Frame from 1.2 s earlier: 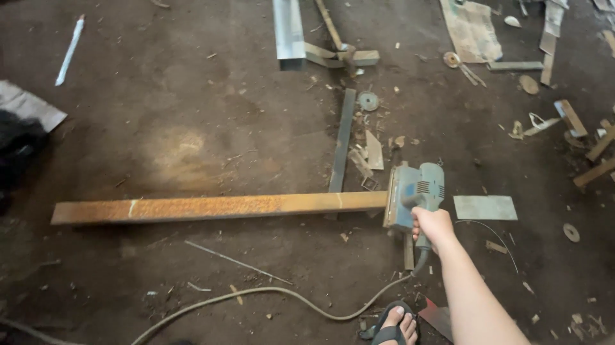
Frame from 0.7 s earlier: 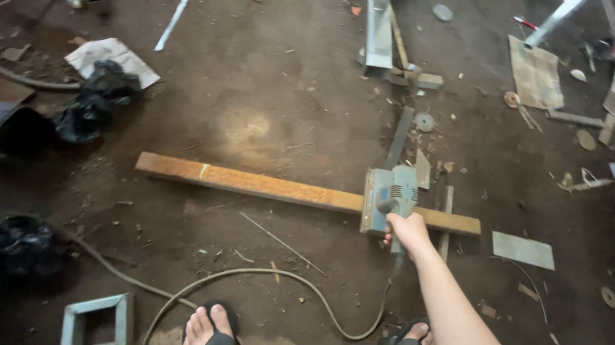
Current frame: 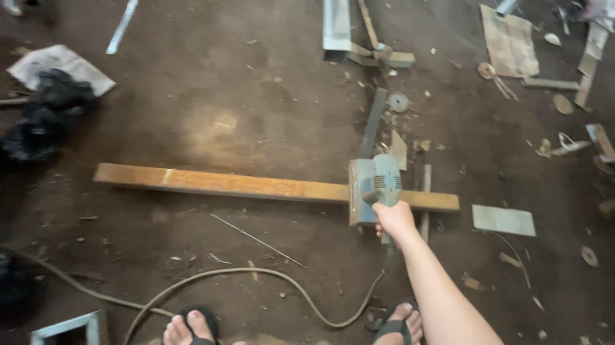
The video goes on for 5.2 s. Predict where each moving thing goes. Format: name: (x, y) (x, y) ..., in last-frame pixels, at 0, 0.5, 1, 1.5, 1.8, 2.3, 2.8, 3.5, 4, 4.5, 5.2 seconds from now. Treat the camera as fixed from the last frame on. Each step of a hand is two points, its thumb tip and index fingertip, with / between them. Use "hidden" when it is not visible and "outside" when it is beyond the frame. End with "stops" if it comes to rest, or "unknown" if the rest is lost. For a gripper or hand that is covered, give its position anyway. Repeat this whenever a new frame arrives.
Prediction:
grey-blue corded electric sander: (376, 192) (445, 202) (392, 203) (325, 190) (313, 185) (319, 184) (309, 190) (303, 190) (304, 186) (308, 189) (304, 193)
right hand: (377, 208)/(374, 214) (441, 214)/(440, 218) (391, 217)/(391, 221) (329, 180)/(321, 207) (315, 175)/(311, 205) (321, 174)/(317, 203) (311, 181)/(310, 212) (303, 182)/(303, 212) (304, 176)/(303, 206) (308, 179)/(307, 210) (304, 184)/(304, 215)

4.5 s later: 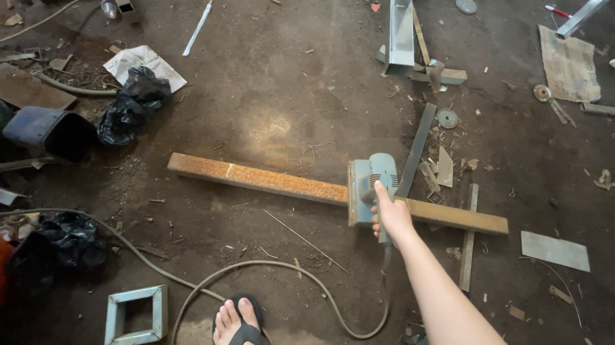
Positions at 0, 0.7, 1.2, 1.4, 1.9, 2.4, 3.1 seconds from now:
left hand: (244, 303)/(225, 297) (244, 301)/(227, 301) (247, 300)/(230, 304) (244, 303)/(226, 300) (253, 316)/(241, 299) (245, 300)/(229, 301) (244, 300)/(226, 300)
right hand: (376, 181)/(371, 211) (372, 185)/(369, 215) (364, 180)/(362, 210) (368, 186)/(366, 215) (364, 177)/(362, 207) (370, 180)/(367, 210) (373, 186)/(371, 215)

